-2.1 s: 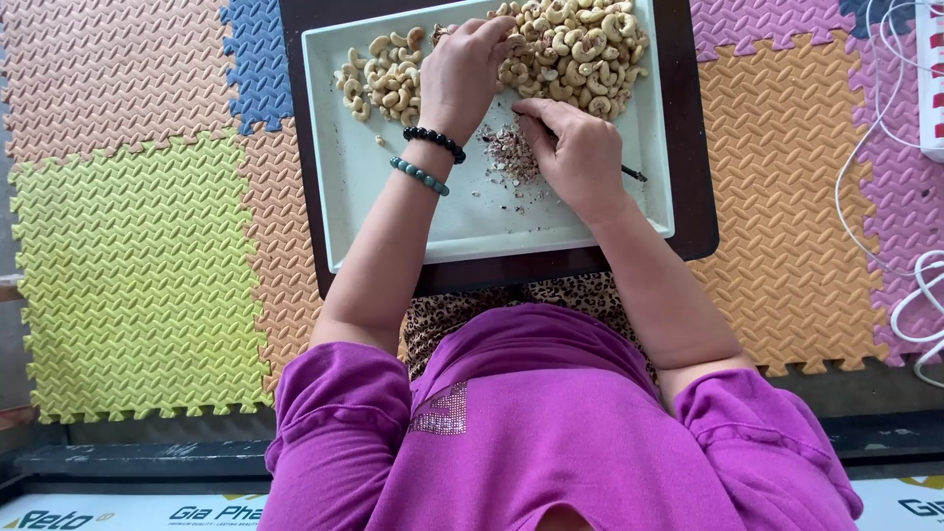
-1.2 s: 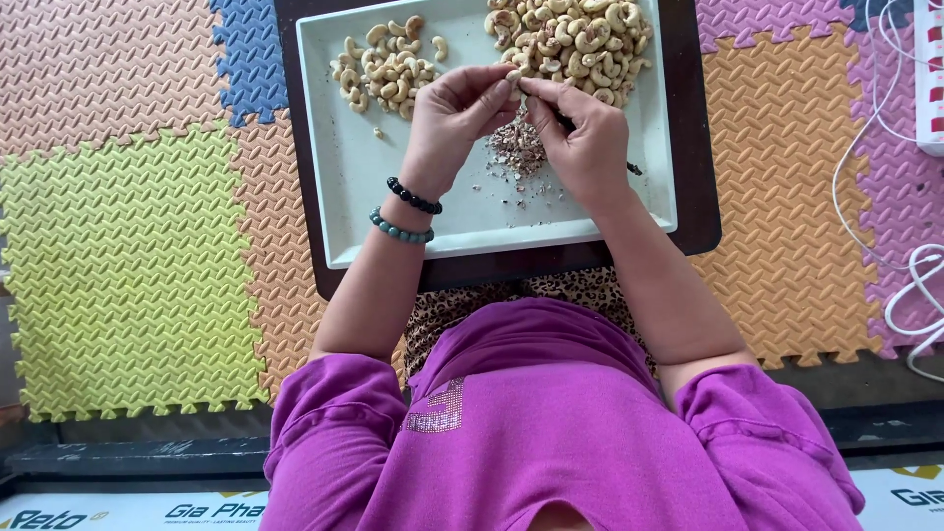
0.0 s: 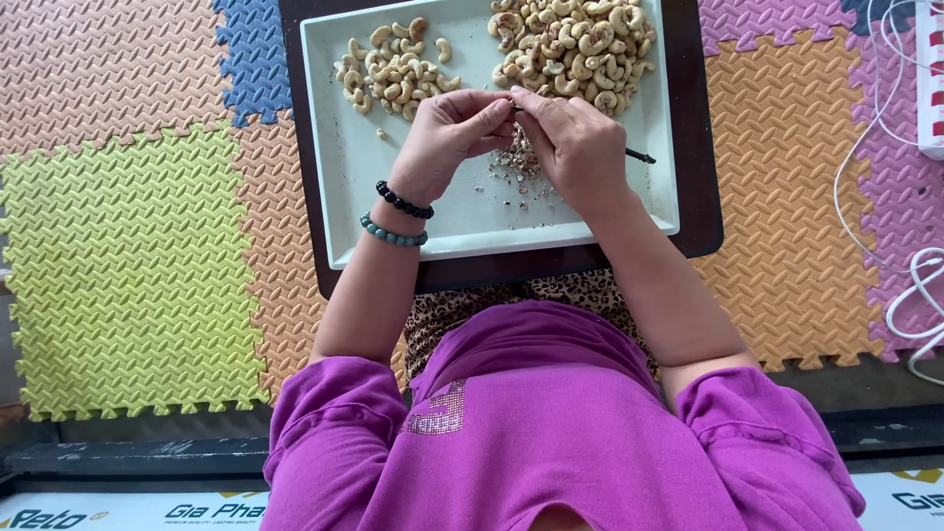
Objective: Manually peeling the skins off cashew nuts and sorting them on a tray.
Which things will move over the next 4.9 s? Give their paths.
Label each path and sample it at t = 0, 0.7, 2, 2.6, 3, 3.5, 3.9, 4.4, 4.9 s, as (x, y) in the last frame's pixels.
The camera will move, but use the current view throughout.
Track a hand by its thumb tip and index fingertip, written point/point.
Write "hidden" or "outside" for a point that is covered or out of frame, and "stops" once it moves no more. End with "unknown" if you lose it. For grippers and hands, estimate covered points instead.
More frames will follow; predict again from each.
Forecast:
cashew nut: (512, 106) (509, 101) (512, 96) (508, 103) (514, 100) (508, 99) (499, 88) (500, 102) (498, 112)
left hand: (501, 111)/(511, 103) (496, 103)/(508, 101) (506, 115)/(507, 80) (508, 120)/(508, 90) (504, 119)/(508, 88) (506, 117)/(507, 84) (490, 96)/(496, 72) (491, 94)/(495, 87) (491, 96)/(496, 105)
right hand: (523, 115)/(517, 88) (520, 116)/(514, 88) (518, 118)/(518, 75) (525, 108)/(512, 86) (514, 120)/(514, 78) (522, 110)/(516, 84) (517, 117)/(513, 85) (507, 129)/(507, 94) (514, 128)/(506, 104)

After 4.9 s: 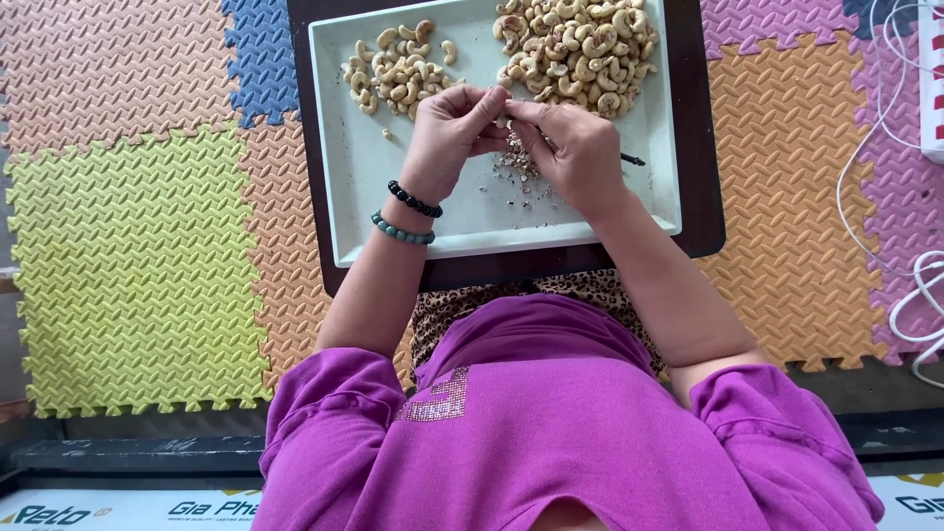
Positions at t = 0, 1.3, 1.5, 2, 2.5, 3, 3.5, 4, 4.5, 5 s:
cashew nut: (503, 112) (513, 104) (515, 100) (510, 101) (512, 106) (506, 98) (506, 92) (509, 96) stops
left hand: (496, 96)/(501, 106) (505, 118)/(516, 94) (505, 117)/(513, 84) (500, 114)/(510, 87) (511, 131)/(513, 89) (503, 117)/(505, 82) (498, 107)/(503, 85) (508, 120)/(509, 77) (503, 120)/(512, 94) (499, 109)/(512, 92)
right hand: (518, 127)/(511, 103) (528, 117)/(521, 98) (527, 118)/(524, 88) (527, 115)/(517, 92) (519, 129)/(524, 87) (526, 117)/(520, 93) (522, 124)/(520, 90) (520, 125)/(521, 88) (523, 116)/(519, 95) (521, 117)/(517, 87)

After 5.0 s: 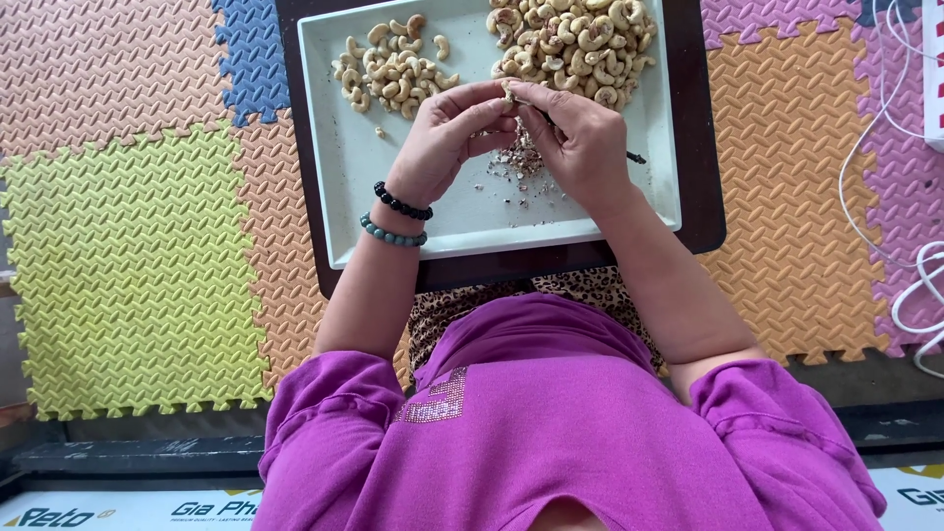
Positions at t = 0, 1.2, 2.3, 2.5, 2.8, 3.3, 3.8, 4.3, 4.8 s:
left hand: (496, 105)/(509, 87) (519, 119)/(505, 99) (515, 120)/(498, 112) (518, 119)/(498, 114) (510, 114)/(503, 101) (517, 118)/(505, 92) (460, 74)/(461, 61) (508, 81)/(491, 48) (502, 88)/(499, 55)
right hand: (518, 112)/(514, 83) (525, 110)/(521, 79) (524, 110)/(522, 84) (530, 104)/(527, 81) (517, 117)/(516, 90) (527, 102)/(524, 82) (549, 89)/(549, 63) (550, 88)/(553, 62) (531, 100)/(531, 74)

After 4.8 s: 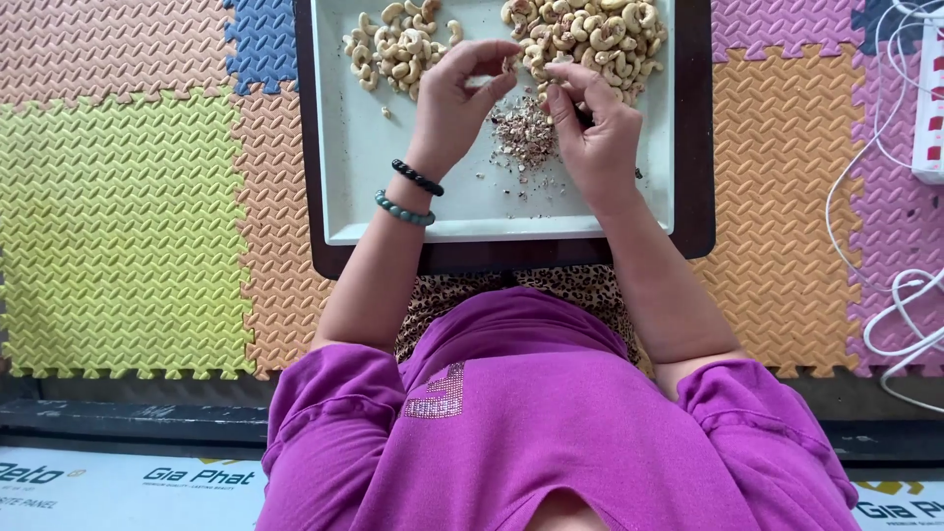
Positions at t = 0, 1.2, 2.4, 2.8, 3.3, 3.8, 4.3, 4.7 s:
cashew nut: (509, 63) (509, 91) (514, 83) (515, 79) (518, 82) (520, 98) stops
left hand: (516, 81)/(517, 46) (514, 107)/(510, 76) (514, 107)/(507, 78) (506, 99)/(507, 77) (512, 107)/(512, 71) (514, 115)/(515, 89) stops
right hand: (547, 95)/(549, 69) (521, 115)/(519, 87) (529, 108)/(528, 80) (531, 103)/(528, 76) (525, 110)/(529, 69) (536, 107)/(531, 79) (531, 113)/(533, 77) (530, 120)/(529, 82)

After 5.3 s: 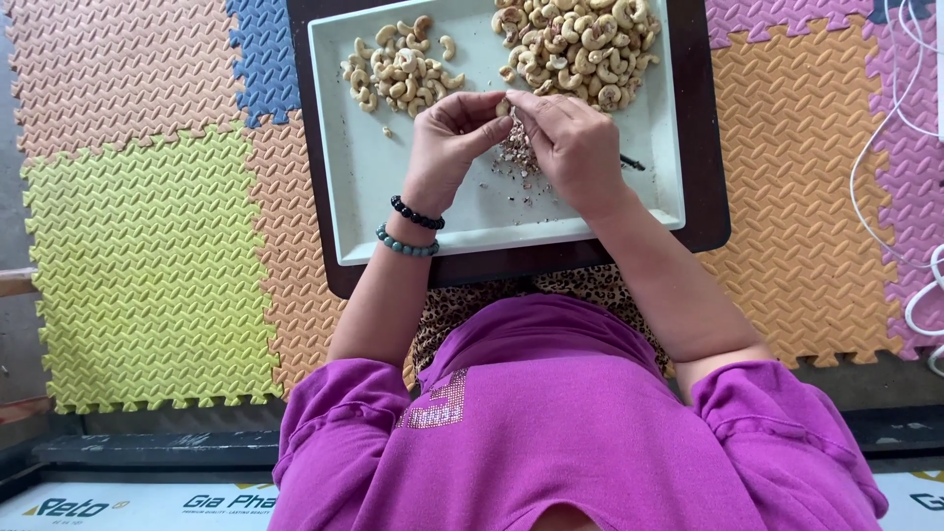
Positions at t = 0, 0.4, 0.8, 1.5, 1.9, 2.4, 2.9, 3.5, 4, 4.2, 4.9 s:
left hand: (504, 128)/(500, 98) (501, 122)/(499, 94) (489, 109)/(497, 86) (502, 130)/(499, 84) (498, 125)/(497, 89) (495, 119)/(506, 106) (498, 122)/(504, 91) (504, 123)/(498, 95) (500, 120)/(502, 97) (501, 122)/(505, 99) (497, 115)/(497, 85)
right hand: (523, 115)/(513, 91) (520, 111)/(514, 88) (516, 118)/(512, 90) (514, 125)/(509, 93) (508, 128)/(504, 92) (519, 121)/(509, 102) stops

